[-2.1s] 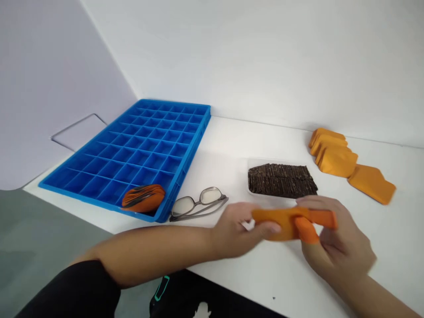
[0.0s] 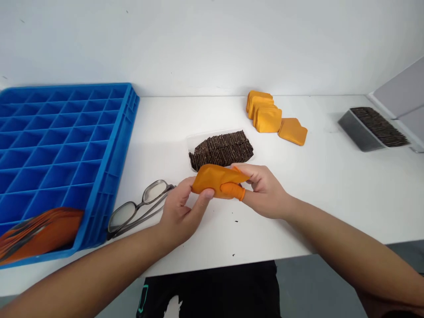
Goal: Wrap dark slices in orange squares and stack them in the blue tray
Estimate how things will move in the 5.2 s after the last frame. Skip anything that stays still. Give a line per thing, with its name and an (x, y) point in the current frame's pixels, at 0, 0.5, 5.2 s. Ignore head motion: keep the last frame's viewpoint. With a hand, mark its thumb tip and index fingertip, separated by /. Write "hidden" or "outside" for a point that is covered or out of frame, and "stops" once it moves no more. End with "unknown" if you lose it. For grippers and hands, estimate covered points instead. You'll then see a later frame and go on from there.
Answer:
orange square wrapper: (217, 179) (232, 226) (213, 186)
left hand: (207, 192)/(210, 188) (229, 225)/(235, 208) (220, 202)/(209, 170)
right hand: (218, 197)/(230, 194) (223, 232)/(237, 224) unknown

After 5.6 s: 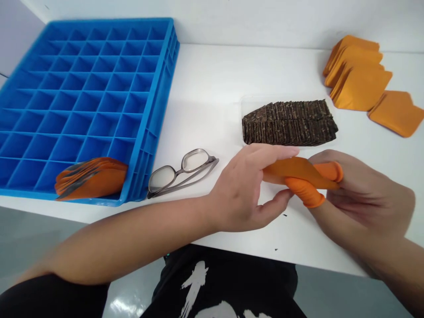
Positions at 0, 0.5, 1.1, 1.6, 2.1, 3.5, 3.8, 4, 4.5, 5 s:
orange square wrapper: (296, 172) (299, 195) (283, 173) (288, 184) (285, 190) (270, 184) (266, 179) (266, 178) (263, 180) (259, 179)
left hand: (290, 191)/(302, 150) (296, 212)/(316, 178) (286, 195)/(296, 150) (274, 210)/(303, 169) (277, 217)/(304, 168) (273, 204)/(292, 180) (266, 199)/(285, 173) (266, 199)/(282, 171) (260, 196)/(273, 180) (258, 195)/(270, 182)
right hand: (296, 181)/(299, 187) (274, 205)/(307, 200) (287, 190)/(301, 191) (279, 190)/(320, 196) unknown

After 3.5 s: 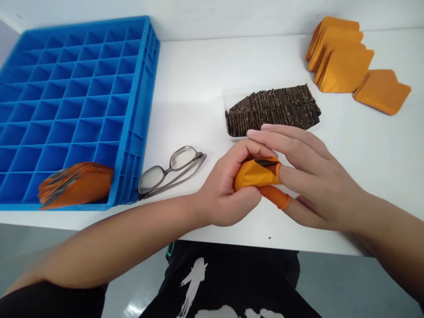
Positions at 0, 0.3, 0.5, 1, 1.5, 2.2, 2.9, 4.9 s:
orange square wrapper: (255, 174) (251, 169) (251, 169) (248, 171) (244, 170) (243, 172) (241, 172) (254, 184)
left hand: (258, 193)/(272, 166) (252, 189)/(266, 161) (251, 189)/(263, 160) (247, 187)/(258, 170) (245, 187)/(254, 171) (242, 186)/(255, 172) (240, 179)/(253, 170) (246, 200)/(264, 188)
right hand: (264, 184)/(267, 183) (256, 187)/(263, 183) (276, 175)/(270, 182) (298, 160)/(286, 175) (403, 63)/outside outside outside (421, 72)/outside

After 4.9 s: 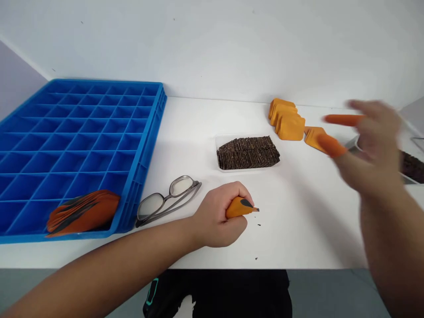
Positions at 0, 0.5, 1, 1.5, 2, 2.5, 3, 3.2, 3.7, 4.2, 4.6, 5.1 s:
orange square wrapper: (240, 208) (239, 206) (238, 202) (238, 203) (238, 201) (238, 204) (239, 205) (238, 205) (238, 206) (234, 196) (235, 196) (228, 196)
dark slice: hidden hidden hidden hidden hidden hidden hidden hidden (227, 141) (231, 129) (285, 162) (243, 180)
left hand: (235, 221)/(247, 210) (232, 220)/(244, 207) (235, 217)/(244, 203) (234, 215)/(245, 202) (233, 213)/(245, 201) (234, 215)/(245, 204) (235, 216)/(244, 205) (235, 217)/(244, 205) (235, 217)/(245, 205) (234, 212)/(239, 196) (236, 216)/(243, 188) (235, 218)/(237, 180)
right hand: (318, 142)/(325, 121) (230, 148)/(236, 144) (231, 143)/(231, 141) (230, 144)/(226, 143) (222, 145)/(231, 143) (232, 140)/(229, 143) (227, 144)/(227, 138) (233, 142)/(233, 141) (221, 145)/(227, 140) (239, 124)/(234, 123) (296, 143)/(286, 138) (262, 168)/(255, 174)

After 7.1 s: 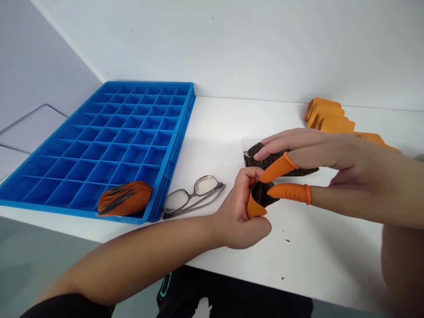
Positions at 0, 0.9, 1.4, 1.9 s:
orange square wrapper: (257, 201) (268, 165) (261, 169) (109, 203)
left hand: (268, 225)/(267, 184) (283, 209)/(242, 159) (284, 211)/(258, 169) (276, 190)/(267, 162)

